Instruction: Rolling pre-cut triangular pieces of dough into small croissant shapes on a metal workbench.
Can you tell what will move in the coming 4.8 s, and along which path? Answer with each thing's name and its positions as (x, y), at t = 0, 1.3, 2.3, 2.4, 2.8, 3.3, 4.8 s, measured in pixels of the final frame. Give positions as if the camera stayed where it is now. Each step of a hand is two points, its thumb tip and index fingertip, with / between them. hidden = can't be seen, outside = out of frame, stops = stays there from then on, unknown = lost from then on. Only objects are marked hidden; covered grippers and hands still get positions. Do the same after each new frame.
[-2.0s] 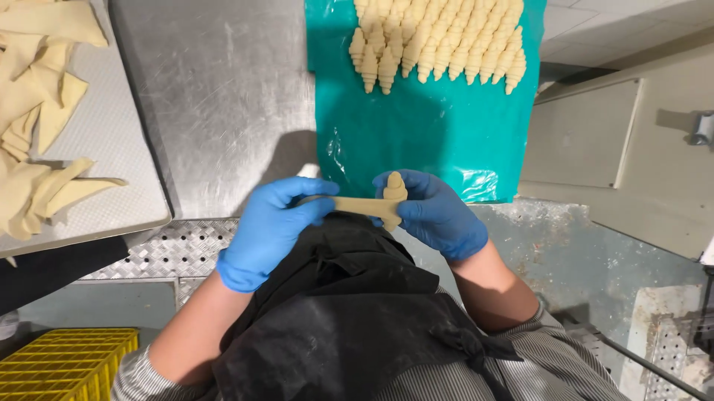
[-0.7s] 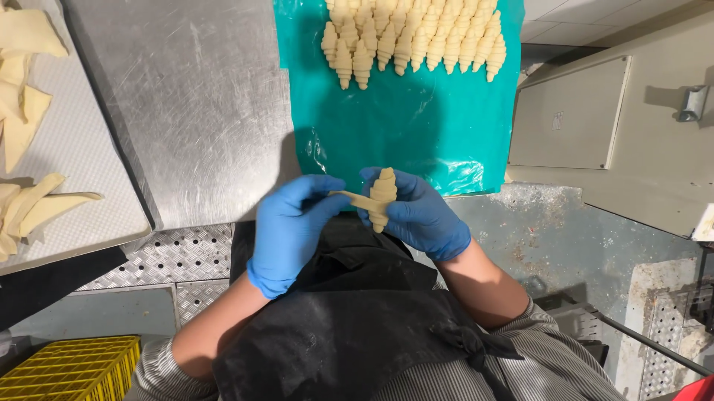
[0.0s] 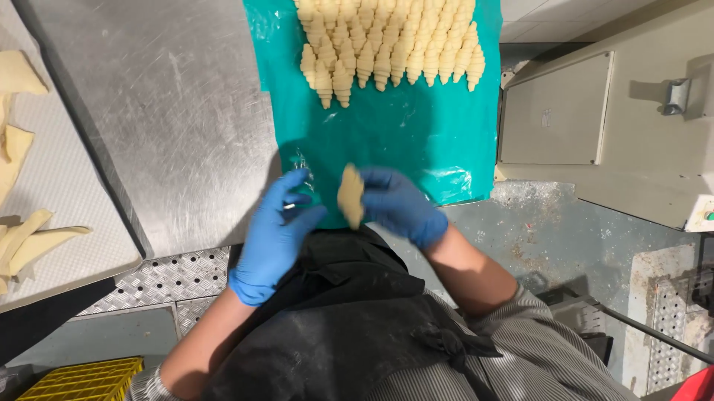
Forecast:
small rolled dough croissant: (351, 196) (250, 93) stops
pale croissant dough triangle: hidden outside (80, 180) (84, 176) (129, 187) (174, 156) (215, 160)
pale croissant dough triangle: hidden outside (93, 179) (97, 175) (120, 185) outside (5, 171)
pale croissant dough triangle: hidden outside (93, 179) (97, 175) (120, 185) outside (5, 171)
left hand: (319, 213)/(313, 183) outside (72, 215)/(36, 170) (63, 208)/(49, 169) (62, 198)/(90, 178) (31, 197)/(62, 188) (260, 233)/(245, 188)
right hand: (363, 194)/(348, 176) (265, 163)/(266, 138) (107, 201)/(110, 159) (115, 195)/(113, 158) (154, 187)/(152, 169) (185, 181)/(180, 166) (196, 142)/(202, 142)

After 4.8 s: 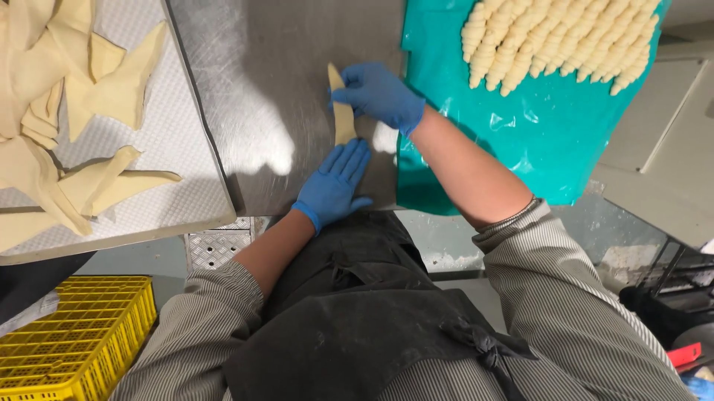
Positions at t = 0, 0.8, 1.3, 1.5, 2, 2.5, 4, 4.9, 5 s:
pale croissant dough triangle: (343, 114) (342, 122) (343, 119) (343, 119) (339, 118) (337, 114) (499, 233) (539, 231) (541, 225)
left hand: (371, 201)/(364, 150) (332, 172)/(339, 161) (332, 177)/(342, 164) (331, 172)/(339, 160) (338, 186)/(340, 155) (308, 168)/(289, 130) (441, 243)/(449, 228) (514, 235)/(517, 223) (514, 233)/(517, 222)
right hand: (335, 90)/(334, 89) (362, 172)/(357, 156) (364, 172)/(355, 159) (366, 172)/(354, 157) (349, 187)/(350, 154) (334, 174)/(331, 141) (527, 250)/(503, 211) (566, 245)/(537, 212) (577, 243)/(545, 208)

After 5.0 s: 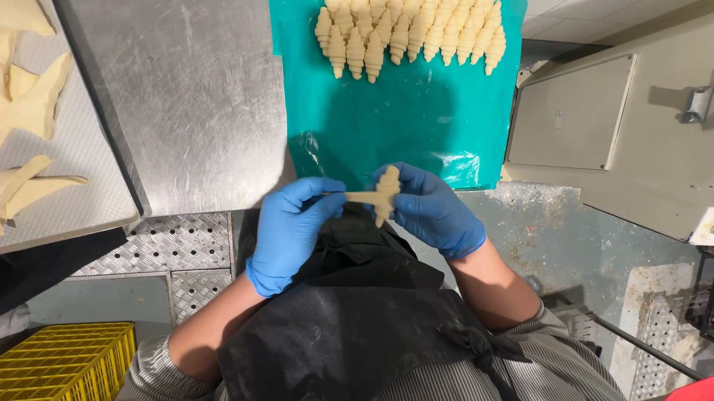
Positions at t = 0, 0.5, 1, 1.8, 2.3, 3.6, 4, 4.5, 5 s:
pale croissant dough triangle: (386, 196) (366, 202) (378, 167) (373, 65) stops
pale croissant dough triangle: (36, 106) (36, 106) (36, 106) (36, 106) (38, 106) (118, 159) (170, 131) (197, 110) (222, 136)
pale croissant dough triangle: (36, 106) (36, 106) (36, 106) (36, 106) (39, 106) (108, 156) (63, 141) (12, 118) (12, 118)
left hand: (341, 200)/(345, 189) (344, 198)/(350, 182) (346, 184)/(342, 147) (138, 154)/(122, 138) (37, 125)/(15, 113) (94, 172)/(92, 172) (23, 143)/(31, 142) (122, 147)/(106, 126) (228, 187)/(228, 164)
right hand: (399, 202)/(375, 175) (381, 198)/(362, 179) (392, 159)/(377, 140) (365, 87)/(391, 44) (300, 130)/(309, 99) (145, 168)/(144, 158) (188, 126)/(189, 124) (214, 144)/(202, 129) (229, 171)/(219, 157)

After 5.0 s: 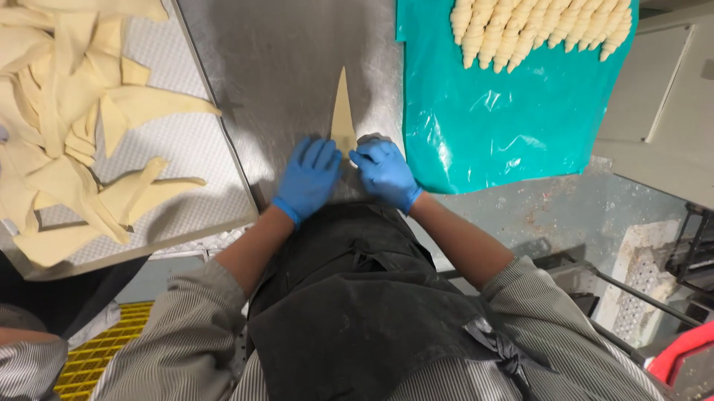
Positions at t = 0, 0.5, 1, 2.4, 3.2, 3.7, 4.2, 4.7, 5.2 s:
pale croissant dough triangle: (343, 123) (333, 116) (334, 93) (338, 111) (337, 108) (336, 98) (326, 79) (410, 182) (536, 219)
left hand: (337, 174)/(340, 150) (362, 196)/(352, 151) (363, 193)/(357, 146) (334, 166)/(340, 155) (337, 178)/(337, 145) (304, 181)/(283, 147) (300, 175)/(273, 141) (359, 192)/(369, 178) (481, 213)/(485, 202)
right hand: (359, 161)/(352, 147) (335, 128)/(345, 116) (328, 65)/(323, 31) (356, 163)/(349, 150) (351, 177)/(349, 144) (332, 158)/(330, 120) (328, 107)/(323, 81) (419, 180)/(399, 152) (546, 230)/(515, 190)

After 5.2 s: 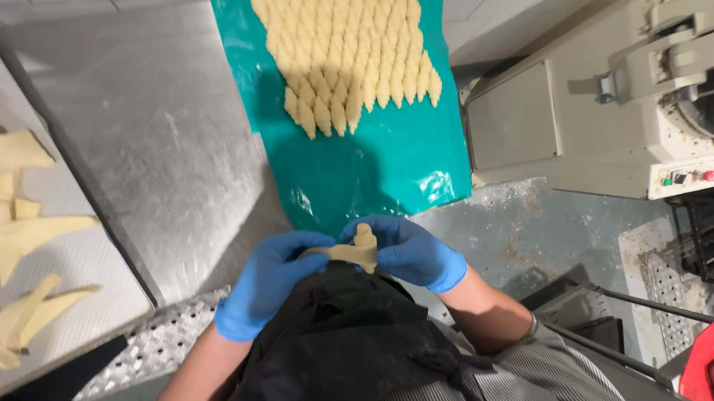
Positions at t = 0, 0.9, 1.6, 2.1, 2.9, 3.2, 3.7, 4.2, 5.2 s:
pale croissant dough triangle: (364, 248) (469, 200) (457, 191) (423, 130) (358, 118) (358, 118) hidden hidden hidden
pale croissant dough triangle: (31, 235) (31, 235) (31, 235) (31, 235) (31, 235) (69, 227) (194, 233) (254, 230) (249, 215)
left hand: (318, 257)/(327, 246) (420, 216)/(420, 202) (421, 201)/(424, 189) (378, 213)/(357, 189) (52, 277)/(22, 272) (53, 245)/(49, 219) (176, 236)/(182, 224) (241, 263)/(228, 240) (250, 264)/(248, 246)
right hand: (377, 256)/(351, 228) (476, 206)/(444, 183) (464, 192)/(439, 174) (432, 129)/(419, 118) (366, 145)/(372, 121) (331, 185)/(331, 167) (246, 228)/(238, 230) (245, 221)/(242, 217) (257, 234)/(251, 224)

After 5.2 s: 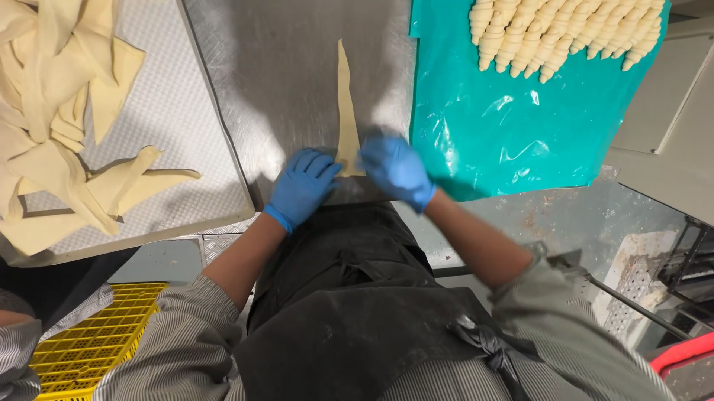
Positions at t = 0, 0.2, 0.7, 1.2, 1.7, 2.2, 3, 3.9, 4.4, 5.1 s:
pale croissant dough triangle: (347, 128) (347, 127) (346, 122) (347, 113) (348, 111) (334, 106) (518, 206) (558, 198) (556, 189) (546, 58)
left hand: (335, 184)/(340, 164) (330, 174)/(342, 162) (337, 193)/(345, 166) (340, 180)/(345, 148) (305, 190)/(286, 154) (315, 185)/(294, 147) (497, 219)/(503, 198) (577, 207)/(583, 194) (576, 200)/(585, 189) (477, 194)/(469, 167)
right hand: (362, 156)/(361, 143) (358, 178)/(357, 163) (355, 194)/(355, 170) (352, 188)/(354, 156) (340, 171)/(343, 134) (351, 128)/(342, 101) (571, 233)/(548, 193) (624, 222)/(600, 180) (616, 205)/(602, 172) (562, 68)/(584, 48)

